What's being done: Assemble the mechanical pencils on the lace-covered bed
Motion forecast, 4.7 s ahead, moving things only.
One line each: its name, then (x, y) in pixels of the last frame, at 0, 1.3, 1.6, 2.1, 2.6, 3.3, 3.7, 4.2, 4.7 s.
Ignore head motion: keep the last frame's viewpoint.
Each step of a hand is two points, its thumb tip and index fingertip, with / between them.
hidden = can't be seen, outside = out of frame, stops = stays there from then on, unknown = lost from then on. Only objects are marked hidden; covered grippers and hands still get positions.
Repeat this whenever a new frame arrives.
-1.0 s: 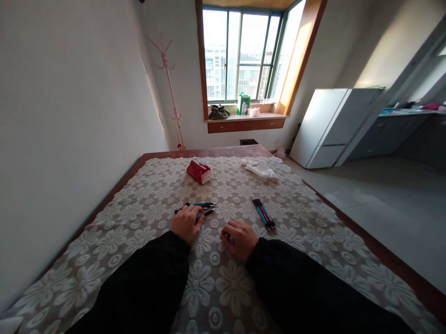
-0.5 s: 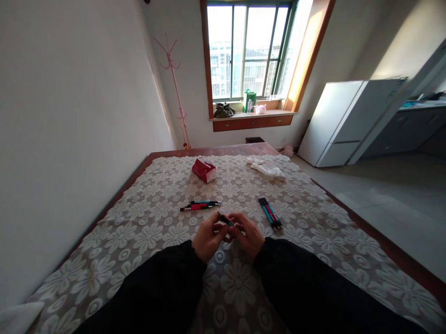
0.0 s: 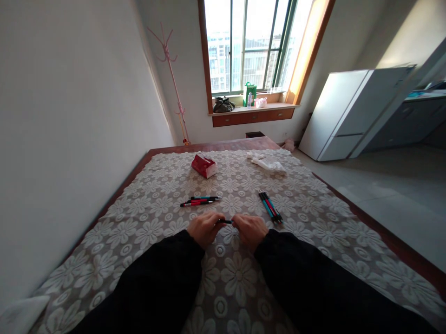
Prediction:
blue and black mechanical pencil: (227, 222) (230, 225) (227, 223) (227, 222) (221, 219) (221, 220) (216, 216) (214, 217) (242, 216)
right hand: (235, 224)/(234, 226) (228, 227)/(231, 225) (231, 224)/(232, 226) (231, 223)/(229, 224) (235, 219)/(234, 223) (233, 222)/(233, 225) (237, 218)/(236, 221) (231, 225)/(231, 226) (244, 220)/(241, 218)

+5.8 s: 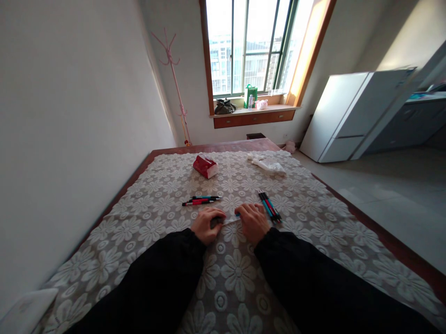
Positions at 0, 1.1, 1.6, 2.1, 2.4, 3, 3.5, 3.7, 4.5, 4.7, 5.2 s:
blue and black mechanical pencil: (238, 214) (235, 215) (220, 214) (221, 216) (220, 217) (217, 217) (219, 220) (218, 219) (221, 220) (223, 223) hidden
right hand: (243, 216)/(235, 215) (236, 222)/(233, 221) (236, 220)/(233, 220) (233, 220)/(232, 221) (232, 222)/(231, 224) (234, 221)/(233, 223) (235, 220)/(234, 222) (236, 220)/(235, 222) (233, 220)/(234, 223) (230, 223)/(232, 224) (233, 222)/(231, 217)

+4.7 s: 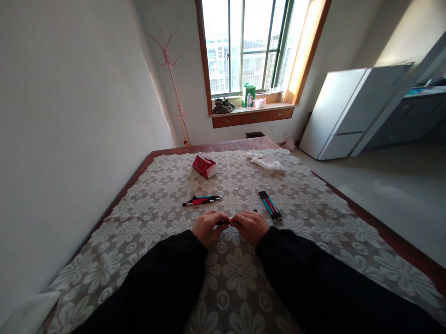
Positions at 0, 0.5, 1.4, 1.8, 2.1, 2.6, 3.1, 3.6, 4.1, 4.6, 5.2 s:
blue and black mechanical pencil: (224, 223) hidden hidden hidden hidden hidden hidden hidden (235, 216) (231, 219) (233, 220)
left hand: (226, 224)/(229, 222) (224, 221)/(227, 220) (218, 218)/(222, 218) (216, 219)/(220, 219) (217, 219)/(222, 219) (219, 223)/(232, 218) (223, 222)/(230, 221) (228, 223)/(228, 224) stops
right hand: (230, 222)/(232, 224) (234, 222)/(232, 217) (235, 220)/(230, 214) (236, 217)/(234, 218) (235, 217)/(233, 218) (235, 216)/(234, 218) (233, 218)/(232, 220) (232, 221)/(231, 223) (239, 218)/(233, 217) (235, 220)/(230, 221) (235, 222)/(230, 221)

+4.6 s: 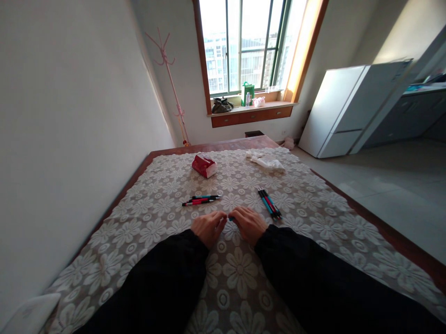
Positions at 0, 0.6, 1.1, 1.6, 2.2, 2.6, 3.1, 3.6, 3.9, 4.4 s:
left hand: (225, 220)/(225, 220) (225, 220)/(226, 221) (220, 226)/(227, 218) (224, 220)/(223, 219) (226, 223)/(227, 220) (227, 223)/(227, 220) (228, 223)/(229, 220) (226, 221)/(228, 219) (225, 221)/(227, 218) (218, 210)/(218, 225)

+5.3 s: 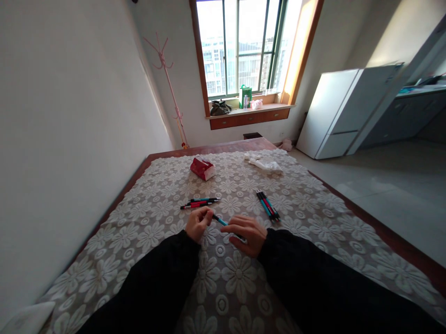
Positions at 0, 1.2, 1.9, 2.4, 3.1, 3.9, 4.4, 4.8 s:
blue and black mechanical pencil: (225, 225) (245, 206) (255, 201) (257, 199) (259, 199) (263, 207) stops
pink and black mechanical pencil: (194, 205) (194, 205) (194, 205) (194, 205) (194, 205) (198, 206) (201, 207) (227, 216)
left hand: (215, 210)/(213, 220) (216, 215)/(217, 212) (218, 218)/(219, 218) (218, 219)/(219, 218) (201, 209)/(204, 203) (203, 210)/(205, 206) (201, 209)/(205, 207) (223, 215)/(223, 210)
right hand: (230, 239)/(219, 231) (248, 216)/(250, 219) (260, 206)/(259, 206) (263, 206)/(261, 204) (259, 202)/(263, 203) (232, 225)/(236, 227) (231, 229)/(235, 230) (229, 226)/(229, 217)

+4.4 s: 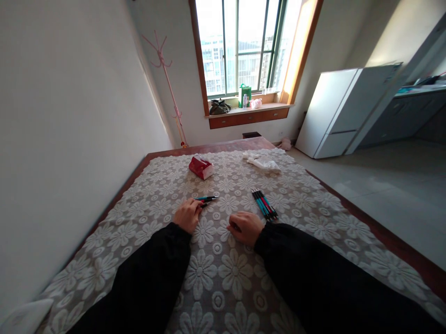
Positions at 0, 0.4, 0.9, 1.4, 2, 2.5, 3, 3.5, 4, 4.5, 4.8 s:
pink and black mechanical pencil: (199, 205) (223, 214) (226, 222) (225, 222) (225, 222) (225, 224) (220, 218) (218, 218) stops
thin white pencil inner tube: hidden hidden hidden hidden hidden hidden hidden hidden (232, 219) (229, 226) (228, 228)
left hand: (199, 207)/(203, 206) (220, 214)/(220, 208) (223, 223)/(222, 225) (219, 217)/(218, 225) (221, 220)/(218, 229) (221, 221)/(218, 230) (217, 218)/(222, 218) (217, 217)/(219, 216) (217, 219)/(217, 215) (215, 218)/(218, 215) (219, 222)/(220, 220)
right hand: (228, 227)/(232, 228) (226, 224)/(226, 216) (229, 224)/(232, 228) (230, 223)/(230, 224) (229, 222)/(228, 223) (228, 223)/(230, 225) (233, 219)/(231, 220) (233, 218)/(232, 221) (236, 221)/(235, 222) (227, 228)/(230, 226) (223, 231)/(234, 224)

